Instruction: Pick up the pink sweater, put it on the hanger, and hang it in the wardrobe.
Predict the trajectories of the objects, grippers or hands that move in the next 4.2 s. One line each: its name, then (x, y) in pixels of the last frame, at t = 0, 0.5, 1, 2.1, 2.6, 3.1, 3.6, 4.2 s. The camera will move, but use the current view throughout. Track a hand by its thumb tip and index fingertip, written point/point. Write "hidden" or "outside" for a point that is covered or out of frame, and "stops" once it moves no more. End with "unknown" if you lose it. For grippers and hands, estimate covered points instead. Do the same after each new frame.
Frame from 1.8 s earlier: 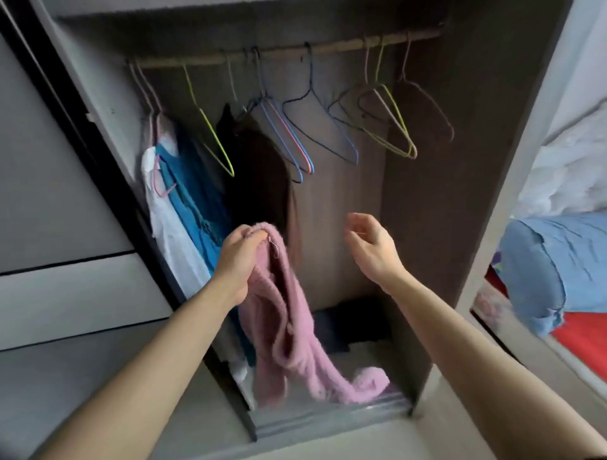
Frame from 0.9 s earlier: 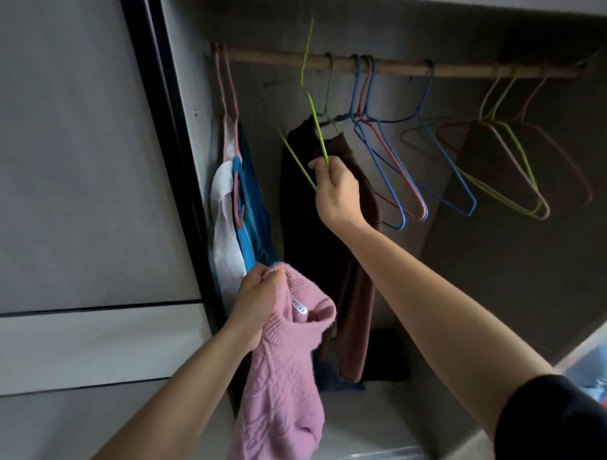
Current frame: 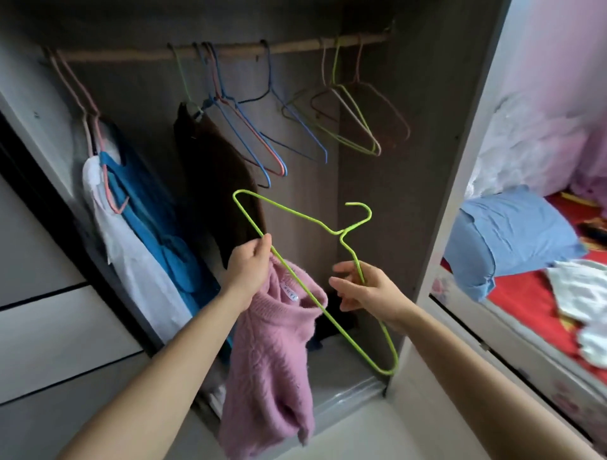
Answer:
pink knit sweater: (270, 356) (311, 387) (296, 367) (322, 314) (338, 323) (355, 312) (344, 347) (307, 319)
lime green hanger: (322, 261) (382, 307) (375, 341) (400, 286) (408, 292) (443, 262) (411, 285) (340, 230)
left hand: (266, 233)/(273, 254) (288, 293)/(285, 280) (295, 274)/(306, 258) (325, 222)/(303, 184) (327, 243)/(302, 210) (338, 217)/(338, 223) (343, 215)/(329, 244) (273, 181)/(269, 213)
right hand: (331, 283)/(332, 276) (386, 267)/(368, 274) (349, 304)/(342, 321) (383, 237)/(405, 257) (388, 240)/(408, 259) (413, 223)/(442, 235) (385, 247)/(379, 267) (358, 330)/(360, 321)

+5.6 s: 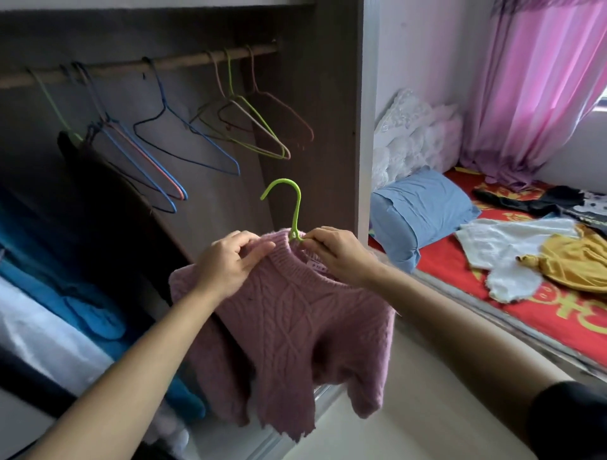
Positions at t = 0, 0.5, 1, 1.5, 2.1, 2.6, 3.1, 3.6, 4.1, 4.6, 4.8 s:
pink knit sweater: (289, 327) (309, 323) (318, 319) (302, 324) (327, 324) (361, 273) (348, 239) (303, 189) (296, 181) (314, 205) (314, 205)
lime green hanger: (292, 242) (306, 237) (303, 237) (267, 220) (257, 212) (322, 152) (316, 114) (275, 61) (270, 82) (264, 83) (264, 83)
coral pink hanger: (268, 112) (268, 112) (268, 112) (268, 112) (268, 112) (278, 109) (269, 123) (222, 133) (219, 130) (213, 119) (213, 119)
lime green hanger: (245, 128) (245, 128) (245, 128) (245, 128) (245, 128) (245, 128) (248, 128) (202, 136) (198, 131) (205, 122) (205, 122)
pale pink hanger: (239, 130) (239, 130) (239, 130) (239, 130) (239, 130) (239, 130) (244, 128) (204, 145) (202, 140) (207, 127) (207, 127)
left hand: (268, 237)/(261, 252) (238, 252)/(239, 256) (283, 241)/(282, 238) (246, 220)/(247, 214) (256, 214)/(258, 211) (286, 115)/(287, 96) (278, 120)/(275, 118) (242, 141)/(235, 135) (245, 122)/(229, 133) (257, 121)/(248, 116) (292, 123)/(284, 111)
right hand: (305, 242)/(305, 245) (323, 229)/(320, 231) (319, 234)/(318, 230) (304, 225)/(307, 242) (298, 214)/(303, 231) (341, 165)/(341, 182) (329, 127)/(331, 143) (288, 65)/(298, 73) (294, 105)/(298, 109) (304, 124)/(311, 112) (338, 154)/(340, 148)

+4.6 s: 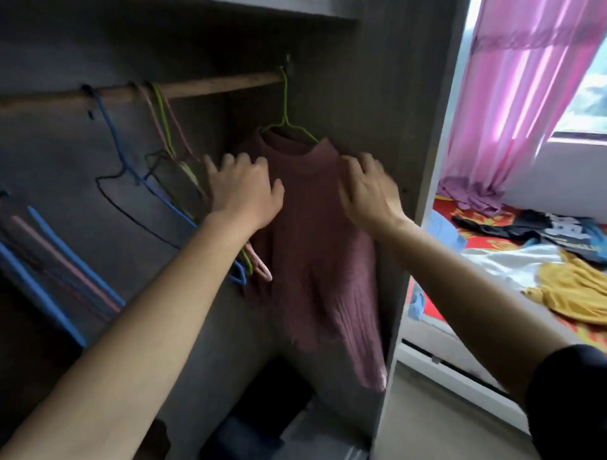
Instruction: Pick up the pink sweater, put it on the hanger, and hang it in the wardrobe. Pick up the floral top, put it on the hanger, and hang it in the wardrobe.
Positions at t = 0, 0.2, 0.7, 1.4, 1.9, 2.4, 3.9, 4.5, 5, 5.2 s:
left hand: (276, 180)/(257, 172) (340, 187)/(318, 166) outside unknown
right hand: (341, 181)/(346, 163) (409, 230)/(408, 220) outside unknown

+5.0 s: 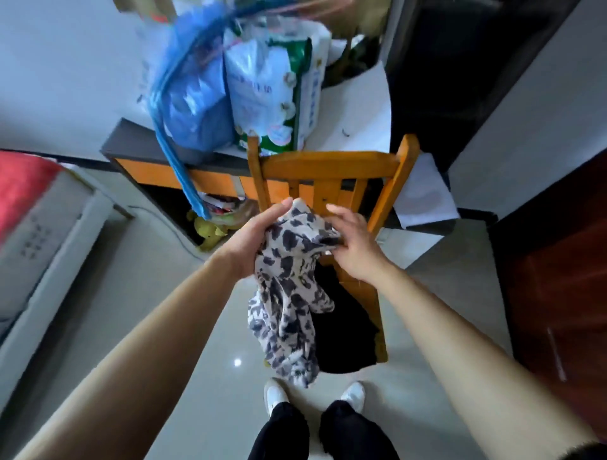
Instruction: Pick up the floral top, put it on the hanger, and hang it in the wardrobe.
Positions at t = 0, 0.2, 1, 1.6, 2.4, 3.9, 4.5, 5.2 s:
black and white floral top: (286, 285) (258, 257) (131, 388) outside hidden hidden hidden hidden
left hand: (296, 205)/(311, 224) (243, 212)/(234, 192) outside unknown
right hand: (330, 245)/(319, 211) (302, 129)/(286, 149) outside/(9, 324) unknown

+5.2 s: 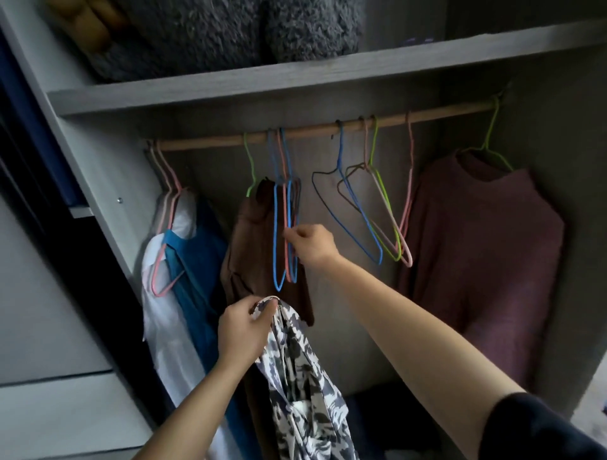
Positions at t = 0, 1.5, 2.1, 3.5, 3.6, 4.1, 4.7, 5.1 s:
black and white floral top: (302, 384) (349, 458) outside (372, 442) (380, 429) (380, 407) (325, 425) (339, 418)
light blue hanger: (292, 223) (379, 336) (439, 408) (399, 403) (397, 382) (410, 375) (412, 324) (376, 316)
left hand: (273, 299)/(274, 308) (348, 303)/(340, 276) (365, 380)/(357, 338) (361, 337)/(363, 330) (369, 347)/(374, 338) (378, 340)/(379, 329) (369, 295)/(365, 286) (333, 296)/(330, 289)
right hand: (285, 229)/(287, 246) (447, 389)/(480, 421) (437, 367)/(430, 390) (392, 340)/(385, 359) (405, 326)/(397, 343) (411, 330)/(425, 379) (390, 438)/(384, 392) (425, 438)/(429, 416)

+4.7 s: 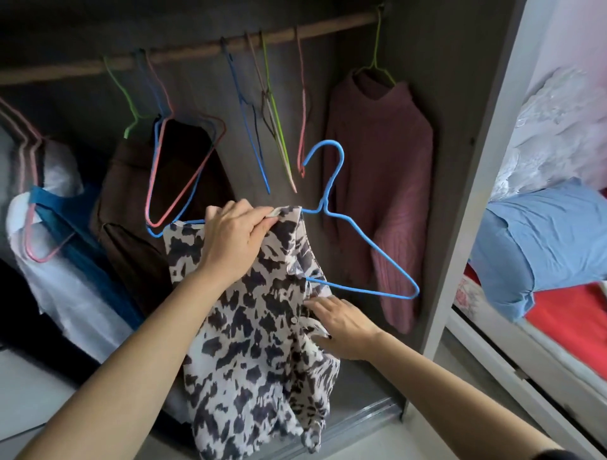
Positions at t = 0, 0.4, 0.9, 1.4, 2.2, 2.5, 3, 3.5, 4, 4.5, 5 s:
black and white floral top: (251, 337) (265, 329) (315, 325) (349, 322) (345, 305) (350, 299) (348, 296) (339, 287) (345, 298) (330, 301) (363, 308)
light blue hanger: (318, 237) (286, 238) (287, 259) (325, 246) (337, 221) (335, 213) (351, 192) (362, 191) (356, 219) (364, 231) (369, 210)
left hand: (271, 215)/(270, 210) (238, 223)/(238, 219) (248, 251)/(245, 248) (273, 239)/(278, 236) (263, 210)/(270, 218) (289, 216)/(289, 235) (264, 213)/(266, 231) (257, 217)/(262, 222) (267, 203)/(274, 212) (267, 196)/(276, 196) (291, 210)/(286, 208)
right hand: (312, 334)/(306, 301) (340, 327)/(343, 310) (369, 284)/(378, 281) (344, 236)/(354, 234) (354, 204)/(360, 213) (354, 193)/(353, 202) (372, 173)/(370, 186) (377, 171)/(388, 188) (362, 205)/(371, 221) (374, 223)/(380, 235) (376, 196)/(376, 211)

